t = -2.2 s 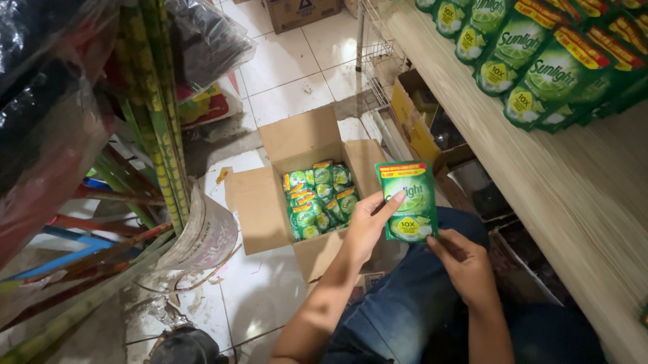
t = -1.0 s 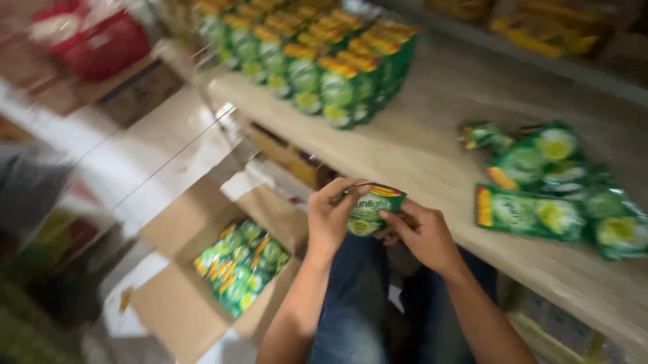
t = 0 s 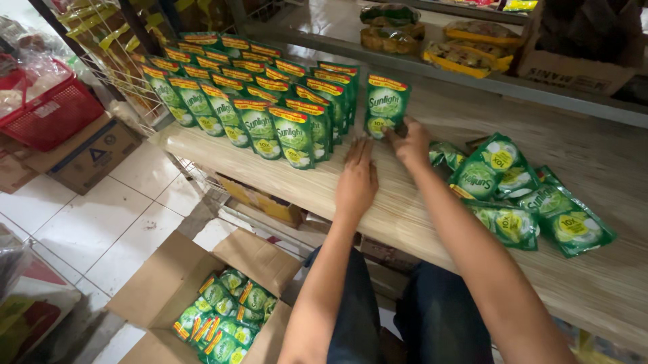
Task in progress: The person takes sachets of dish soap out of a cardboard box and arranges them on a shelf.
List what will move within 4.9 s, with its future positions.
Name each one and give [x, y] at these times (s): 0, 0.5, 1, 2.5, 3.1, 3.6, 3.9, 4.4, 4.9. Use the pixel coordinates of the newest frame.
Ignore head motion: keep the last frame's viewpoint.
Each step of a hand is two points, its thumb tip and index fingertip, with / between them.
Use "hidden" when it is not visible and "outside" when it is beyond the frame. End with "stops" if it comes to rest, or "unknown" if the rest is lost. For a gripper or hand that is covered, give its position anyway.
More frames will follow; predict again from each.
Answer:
green Sunlight dish soap sachet: [488, 168] [488, 168] [473, 182] [405, 207] [386, 215] [388, 218] [385, 229] [399, 147] [377, 110]
left hand: [372, 163]/[369, 139] [371, 162]/[368, 141] [373, 165]/[372, 146] [381, 185]/[380, 186] [368, 231]/[377, 237] [374, 238]/[378, 247] [374, 235]/[375, 226] [364, 156]/[366, 151] [375, 162]/[369, 129]
right hand: [383, 129]/[392, 125] [377, 121]/[382, 121] [449, 144]/[454, 131] [433, 213]/[430, 201] [403, 249]/[402, 228] [415, 250]/[420, 227] [405, 268]/[415, 228] [416, 161]/[410, 164] [386, 125]/[387, 124]

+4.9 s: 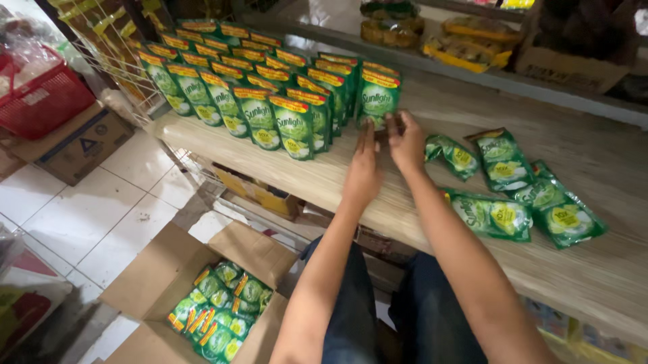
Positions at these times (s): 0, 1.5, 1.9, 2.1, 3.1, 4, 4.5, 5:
green Sunlight dish soap sachet: [452, 154] [444, 152] [402, 180] [383, 195] [401, 209] [424, 196] [414, 210] [413, 208]
left hand: [373, 155]/[368, 121] [400, 164]/[402, 157] [381, 177]/[393, 181] [359, 177]/[366, 176] [368, 175]/[381, 176] [399, 229]/[397, 212] [379, 228]/[387, 220] [393, 231]/[390, 213]
right hand: [385, 118]/[386, 117] [444, 180]/[451, 146] [412, 212]/[413, 194] [381, 243]/[384, 214] [423, 236]/[421, 230] [425, 233]/[428, 217] [438, 242]/[435, 233] [429, 227]/[423, 219]

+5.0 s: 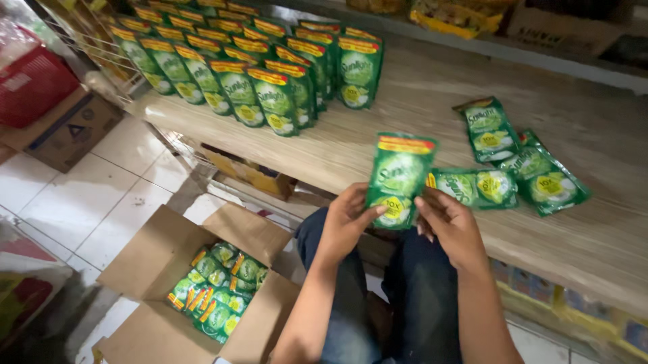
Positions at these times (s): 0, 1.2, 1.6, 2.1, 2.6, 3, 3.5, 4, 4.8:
green Sunlight dish soap sachet: [399, 181] [356, 79] [364, 80] stops
green Sunlight dish soap sachet: [473, 189] [473, 189] [473, 189] [489, 203] [468, 211] [467, 203] [428, 222] [416, 223] [440, 209]
left hand: [383, 207]/[380, 189] [355, 141]/[350, 105] [358, 142]/[357, 115] [442, 226]/[431, 193] [410, 205]/[403, 192] [404, 187]/[400, 170] [420, 201]/[428, 197] [403, 200]/[408, 201] [380, 191]/[379, 176]
right hand: [419, 201]/[414, 193] [370, 107]/[368, 111] [386, 114]/[404, 92] [494, 205]/[525, 184] [489, 216]/[499, 220] [485, 225]/[495, 220] [439, 228]/[445, 211] [427, 237]/[436, 224] [463, 212]/[448, 219]

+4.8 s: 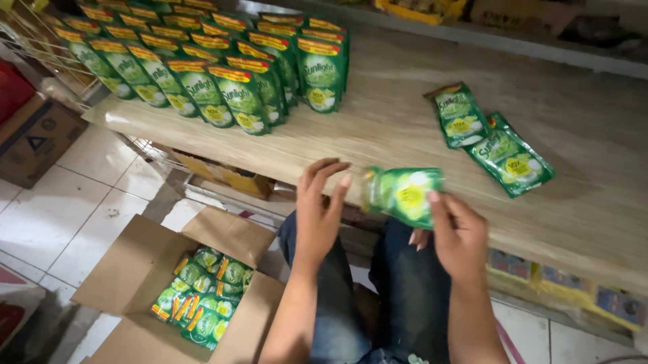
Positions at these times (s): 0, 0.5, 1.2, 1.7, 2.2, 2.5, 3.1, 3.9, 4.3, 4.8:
green Sunlight dish soap sachet: [402, 194] [375, 171] [353, 178] [346, 154] [320, 89] [318, 88] [311, 91] [313, 74] stops
green Sunlight dish soap sachet: [509, 159] [509, 159] [509, 159] [509, 159] [509, 159] [509, 159] [509, 159] [512, 157] [492, 166] [499, 183]
left hand: [346, 180]/[344, 164] [342, 172]/[342, 155] [331, 180]/[330, 167] [318, 159]/[310, 135] [316, 137]/[304, 114] [321, 135]/[310, 114] [326, 144]/[312, 120] [446, 181]/[448, 154] [463, 206]/[472, 173] [468, 205]/[477, 184]
right hand: [429, 194]/[416, 202] [391, 207]/[392, 191] [371, 188]/[369, 175] [368, 149]/[359, 147] [334, 99]/[335, 97] [333, 109]/[334, 102] [326, 114]/[330, 102] [506, 182]/[552, 157] [492, 206]/[501, 189] [504, 217]/[507, 209]

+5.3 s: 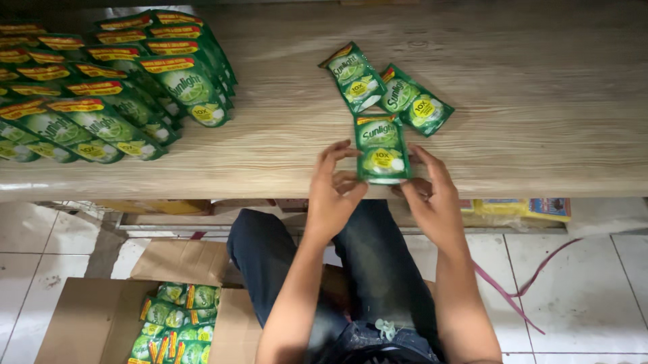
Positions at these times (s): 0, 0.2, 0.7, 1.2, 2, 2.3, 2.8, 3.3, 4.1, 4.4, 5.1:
green Sunlight dish soap sachet: [382, 149] [392, 154] [330, 159] [220, 153] [179, 111] stops
green Sunlight dish soap sachet: [354, 78] [354, 78] [354, 78] [354, 78] [354, 78] [354, 78] [354, 78] [354, 88] [323, 172] [314, 182] [340, 184]
left hand: [367, 186]/[355, 149] [368, 193]/[339, 152] [323, 177]/[303, 144] [199, 154]/[193, 140] [216, 154]/[185, 124] [215, 155]/[188, 127] [237, 154]/[217, 128] [333, 158]/[330, 134] [295, 195]/[303, 184] [296, 203]/[297, 191] [290, 198]/[290, 191]
right hand: [410, 182]/[415, 154] [425, 177]/[416, 157] [375, 203]/[379, 157] [248, 149]/[252, 152] [218, 131]/[222, 130] [219, 131]/[222, 129] [258, 140]/[259, 126] [360, 132]/[367, 94] [331, 217]/[330, 206] [324, 218]/[328, 187] [340, 191]/[338, 176]

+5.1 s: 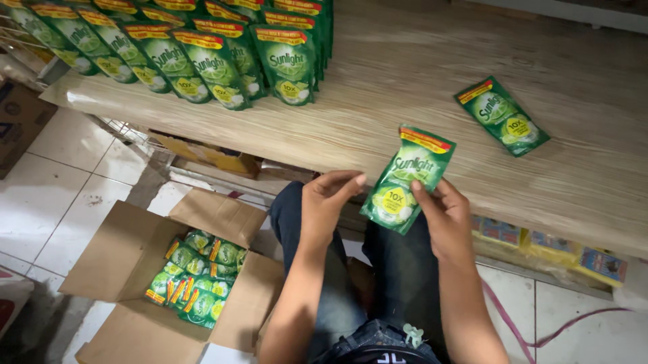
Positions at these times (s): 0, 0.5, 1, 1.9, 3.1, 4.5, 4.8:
green Sunlight dish soap sachet: [408, 180] [399, 180] [398, 181] [390, 183] [389, 185] [394, 168] [385, 169]
left hand: [361, 180]/[360, 173] [362, 171]/[365, 172] [361, 170]/[353, 178] [350, 166]/[345, 179] [351, 167]/[355, 163] [347, 160]/[347, 136] [369, 152]/[368, 143]
right hand: [414, 186]/[414, 171] [407, 186]/[405, 173] [408, 188]/[406, 176] [395, 192]/[393, 180] [395, 193]/[393, 184] [405, 175]/[402, 166] [410, 165]/[403, 175]

